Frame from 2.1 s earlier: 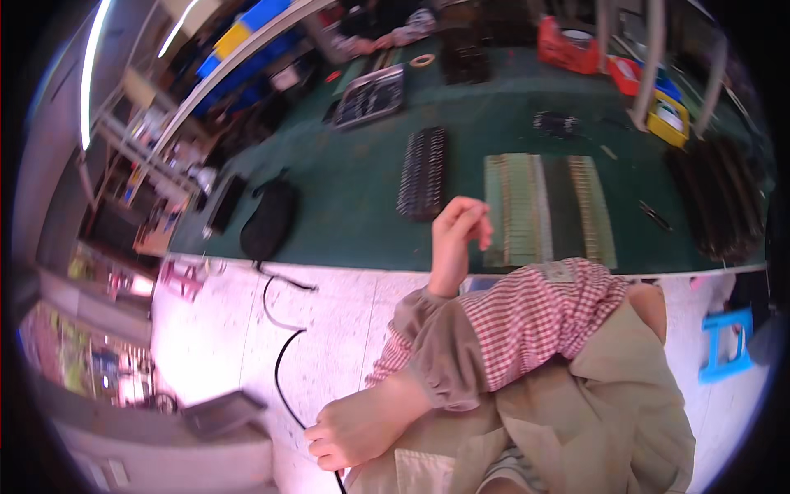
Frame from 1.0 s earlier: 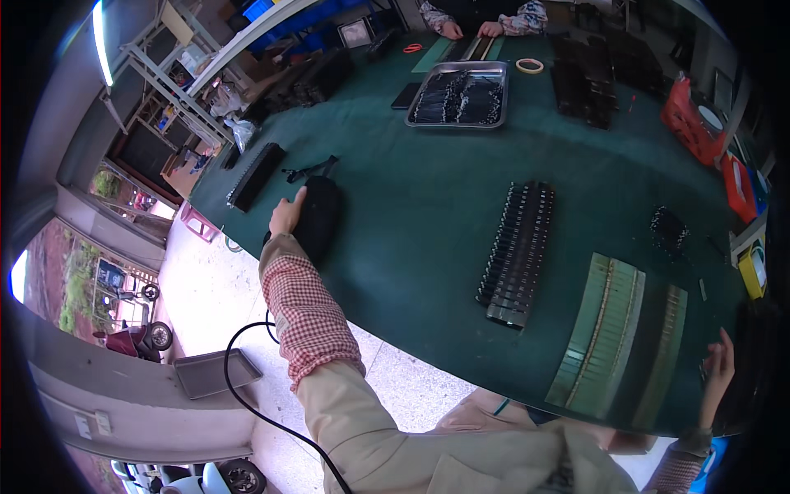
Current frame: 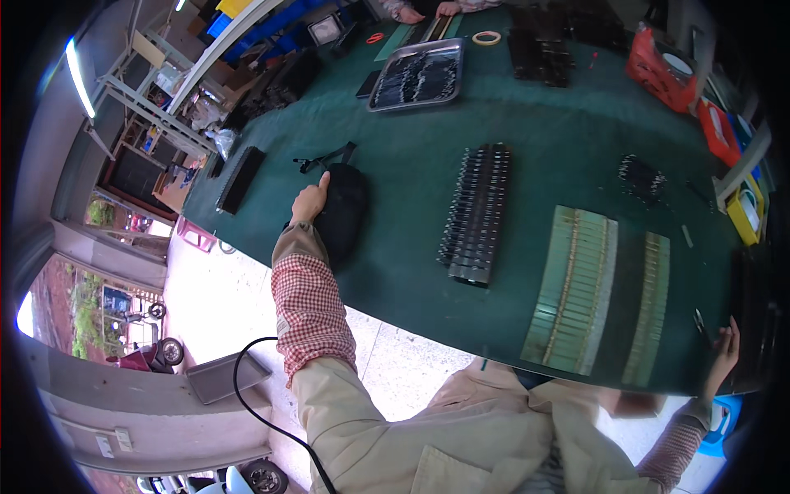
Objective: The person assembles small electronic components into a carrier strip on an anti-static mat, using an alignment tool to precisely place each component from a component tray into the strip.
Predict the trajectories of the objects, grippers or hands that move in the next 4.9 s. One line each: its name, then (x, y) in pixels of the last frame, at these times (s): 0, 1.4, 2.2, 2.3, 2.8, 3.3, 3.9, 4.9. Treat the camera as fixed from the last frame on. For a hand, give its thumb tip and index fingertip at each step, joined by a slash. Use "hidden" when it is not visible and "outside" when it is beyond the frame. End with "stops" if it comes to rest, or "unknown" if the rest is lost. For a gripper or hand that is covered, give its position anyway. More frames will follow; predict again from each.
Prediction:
dark brown carrier strip: hidden (732, 309) (746, 293) (713, 296) (617, 296) (650, 303) (628, 306) (617, 304)
left hand: (325, 171)/(314, 192) (571, 255)/(573, 258) (568, 267)/(569, 272) (572, 270)/(570, 274) (589, 297)/(595, 288) (617, 331)/(625, 317) (591, 268)/(595, 258) (582, 382)/(607, 328)
right hand: (727, 329)/(730, 316) (733, 315)/(743, 309) (759, 304)/(760, 296) (725, 306)/(729, 289) (631, 301)/(637, 275) (689, 286)/(712, 255) (642, 301)/(649, 269) (618, 323)/(625, 290)

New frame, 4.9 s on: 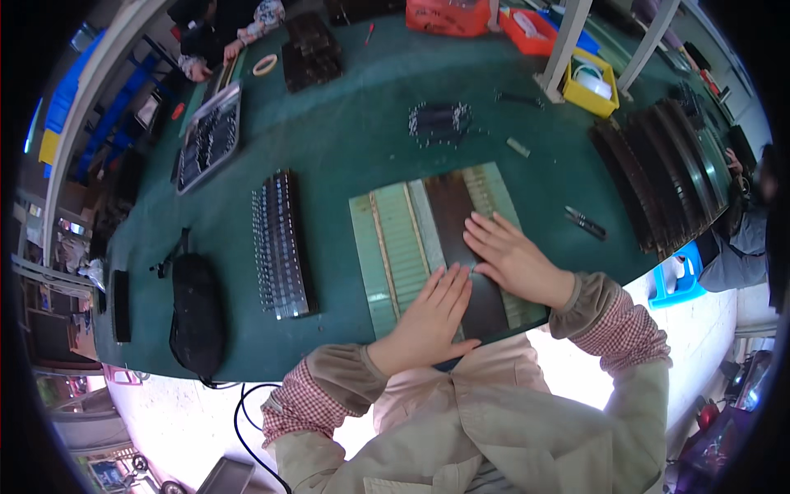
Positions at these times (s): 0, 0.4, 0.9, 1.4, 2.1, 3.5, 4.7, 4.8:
thin bundle of black wires: (520, 99) (520, 99) (520, 99) (520, 99) (520, 99) (482, 77) hidden hidden
left hand: (476, 341)/(468, 281) (471, 337)/(464, 279) (475, 333)/(467, 284) (468, 325)/(473, 301) (458, 319)/(465, 302) (458, 323)/(465, 305) (455, 315)/(460, 297) (454, 316)/(459, 298)
right hand: (480, 268)/(469, 235) (472, 267)/(463, 236) (596, 248)/(595, 224) (601, 236)/(600, 218) (545, 158)/(543, 145) (481, 73)/(474, 77) (435, 29)/(440, 27) (440, 26)/(444, 25)

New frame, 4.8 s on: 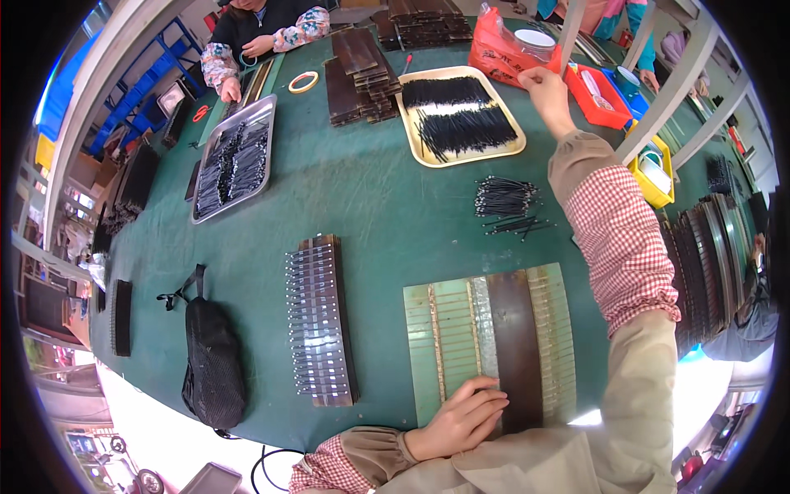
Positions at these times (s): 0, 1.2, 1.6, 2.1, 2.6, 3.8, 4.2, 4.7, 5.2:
small pale green tab: hidden (572, 229) (599, 244) hidden hidden hidden hidden hidden (608, 256)
bunch of black silver-tipped wire components: (507, 199) (507, 199) (507, 199) (501, 198) (500, 204) (515, 206) (524, 199) (608, 271) (549, 370)
left hand: (496, 413)/(505, 400) (493, 393)/(501, 375) (492, 400)/(503, 386) (495, 406)/(504, 395) (495, 409)/(505, 398) (493, 402)/(502, 394) (493, 400)/(502, 393) (488, 397)/(498, 390) (489, 386)/(492, 378)
right hand: (519, 81)/(523, 79) (570, 233)/(577, 223) (593, 237)/(599, 226) (516, 217)/(511, 199) (507, 217)/(496, 187) (518, 195)/(522, 193) (529, 185)/(529, 185) (602, 256)/(593, 253) (542, 364)/(531, 366)

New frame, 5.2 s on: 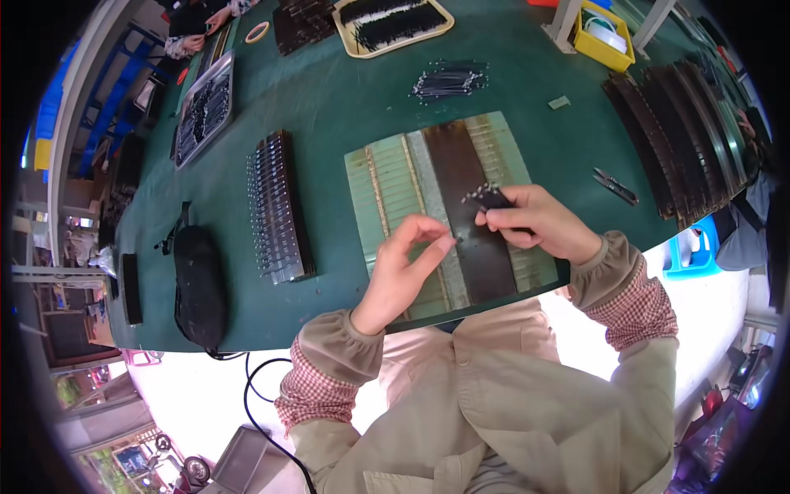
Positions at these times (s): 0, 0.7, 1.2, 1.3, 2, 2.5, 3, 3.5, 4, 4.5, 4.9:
bunch of black silver-tipped wire components: (496, 204) (513, 268) (500, 277) (498, 279) (507, 258) (492, 270) (498, 268) (488, 259) (518, 242) (501, 250) (499, 245)
left hand: (442, 241)/(443, 232) (431, 307)/(432, 295) (447, 321)/(456, 299) (450, 322)/(461, 296) (441, 296)/(437, 295) (448, 310)/(452, 290) (456, 292)/(454, 274) (428, 296)/(428, 285) (450, 305)/(456, 275) (450, 283)/(445, 280) (426, 291)/(428, 278)
right hand: (495, 208)/(485, 215) (506, 282)/(499, 267) (497, 288)/(494, 270) (502, 287)/(500, 270) (497, 274)/(496, 262) (487, 278)/(489, 264) (494, 280)/(486, 268) (483, 271)/(482, 254) (507, 256)/(513, 242) (491, 270)/(484, 257) (493, 257)/(486, 243)

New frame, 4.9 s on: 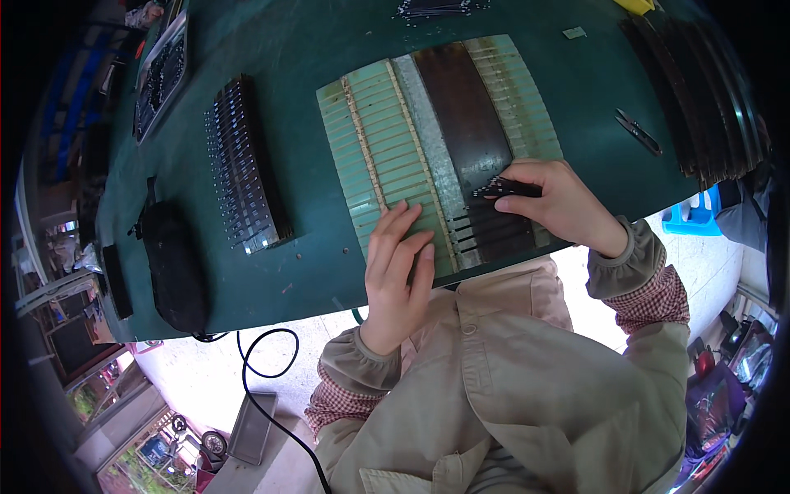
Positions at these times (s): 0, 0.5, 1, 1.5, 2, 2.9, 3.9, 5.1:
bunch of black silver-tipped wire components: (509, 190) (527, 176) (509, 179) (509, 178) (514, 179) (510, 166) (503, 170) (497, 175)
left hand: (424, 248)/(426, 232) (450, 249)/(455, 220) (426, 229)/(426, 217) (425, 234)/(430, 221) (450, 244)/(452, 211) (428, 215)/(428, 205) (438, 209)/(439, 192) (454, 208)/(447, 184)
right hand: (503, 205)/(494, 188) (515, 194)/(525, 176) (504, 195)/(501, 181) (499, 195)/(498, 181) (511, 186)/(509, 170) (497, 186)/(494, 175) (488, 189)/(489, 174) (490, 183)/(486, 172)

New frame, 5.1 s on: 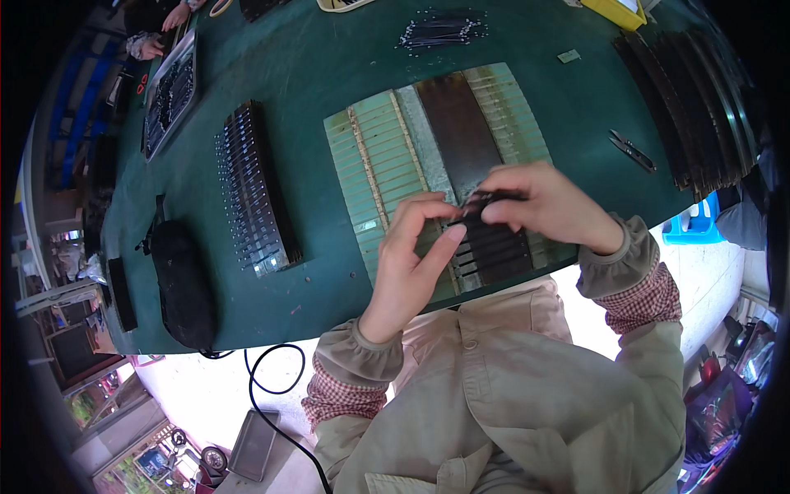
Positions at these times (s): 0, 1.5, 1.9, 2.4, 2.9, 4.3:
bunch of black silver-tipped wire components: (494, 201) (489, 189) (495, 166) (492, 163) (473, 181) (485, 152)
left hand: (454, 234)/(446, 211) (444, 225)/(444, 202) (421, 221)/(421, 206) (436, 236)/(435, 197) (436, 215)/(432, 200) (421, 191)/(422, 184)
right hand: (488, 209)/(484, 198) (478, 201)/(481, 184) (486, 180)/(486, 168) (491, 170)/(490, 157) (468, 196)/(459, 186) (471, 169)/(470, 160)

